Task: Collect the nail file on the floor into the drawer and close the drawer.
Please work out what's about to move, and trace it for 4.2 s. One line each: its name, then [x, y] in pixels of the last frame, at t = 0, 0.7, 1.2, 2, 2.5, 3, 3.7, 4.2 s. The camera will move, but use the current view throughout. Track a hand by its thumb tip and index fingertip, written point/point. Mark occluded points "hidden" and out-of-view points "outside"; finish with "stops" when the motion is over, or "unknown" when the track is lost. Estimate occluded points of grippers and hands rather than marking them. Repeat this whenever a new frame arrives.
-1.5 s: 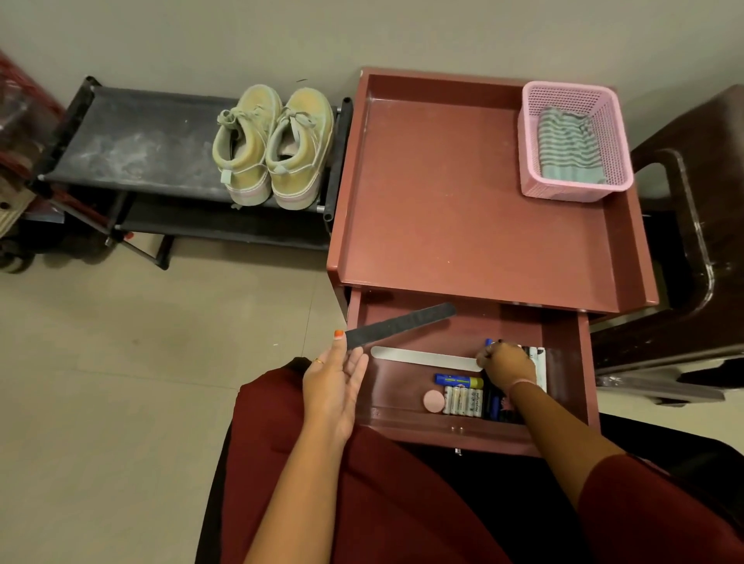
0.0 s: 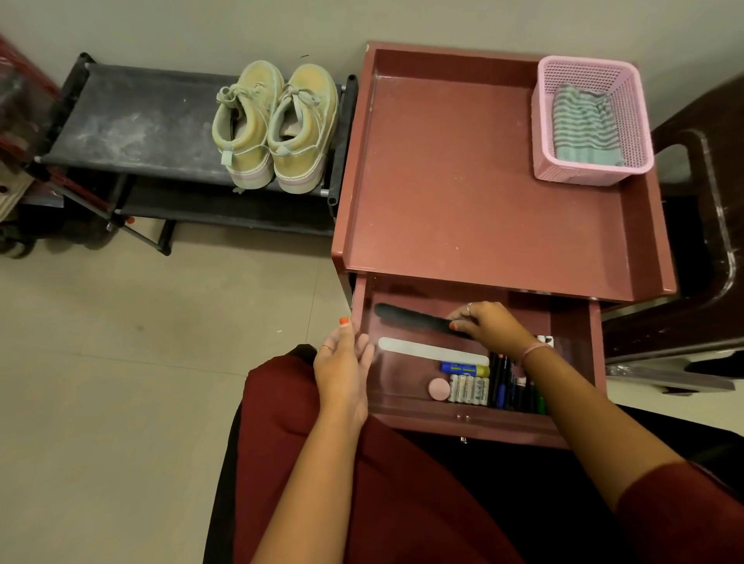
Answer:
black nail file: [428, 321] [431, 341] [435, 336] [435, 336] [436, 337] [437, 336] [436, 318] [436, 318]
left hand: [348, 320]/[357, 321] [351, 318]/[358, 316] [351, 318]/[358, 317] [349, 317]/[355, 314] [347, 317]/[354, 315] [348, 317]/[355, 315] [353, 337]/[359, 333] [426, 416]/[428, 417]
right hand: [455, 323]/[449, 322] [456, 335]/[451, 334] [459, 333]/[455, 332] [431, 340]/[432, 327] [429, 348]/[416, 336] [428, 341]/[415, 331] [481, 360]/[477, 360] [540, 405]/[534, 398]

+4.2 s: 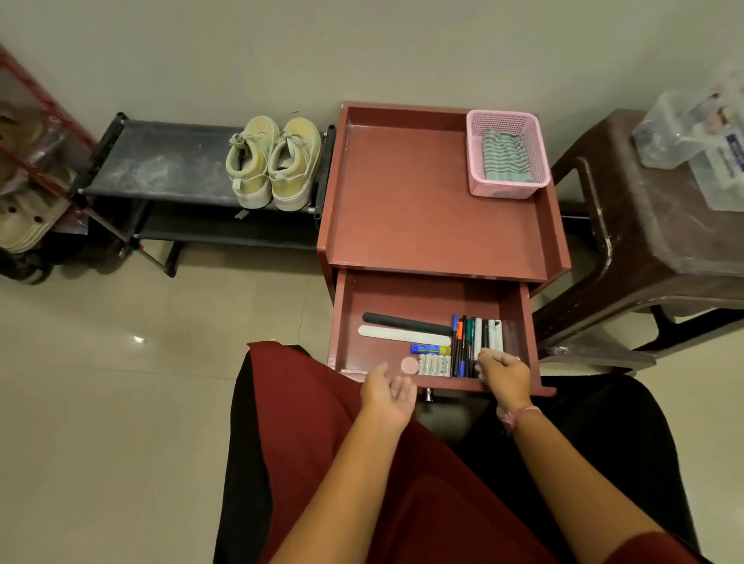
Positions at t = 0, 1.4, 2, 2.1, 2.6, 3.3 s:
reddish-brown drawer: [431, 334] [430, 322] [429, 318] [429, 316] [431, 304] [429, 280]
left hand: [391, 363]/[395, 371] [366, 325]/[385, 337] [354, 312]/[378, 342] [350, 312]/[379, 342] [347, 298]/[378, 326] [349, 264]/[384, 279]
right hand: [481, 358]/[478, 355] [496, 356]/[481, 369] [495, 333]/[470, 350] [499, 330]/[470, 349] [511, 310]/[479, 334] [510, 277]/[478, 292]

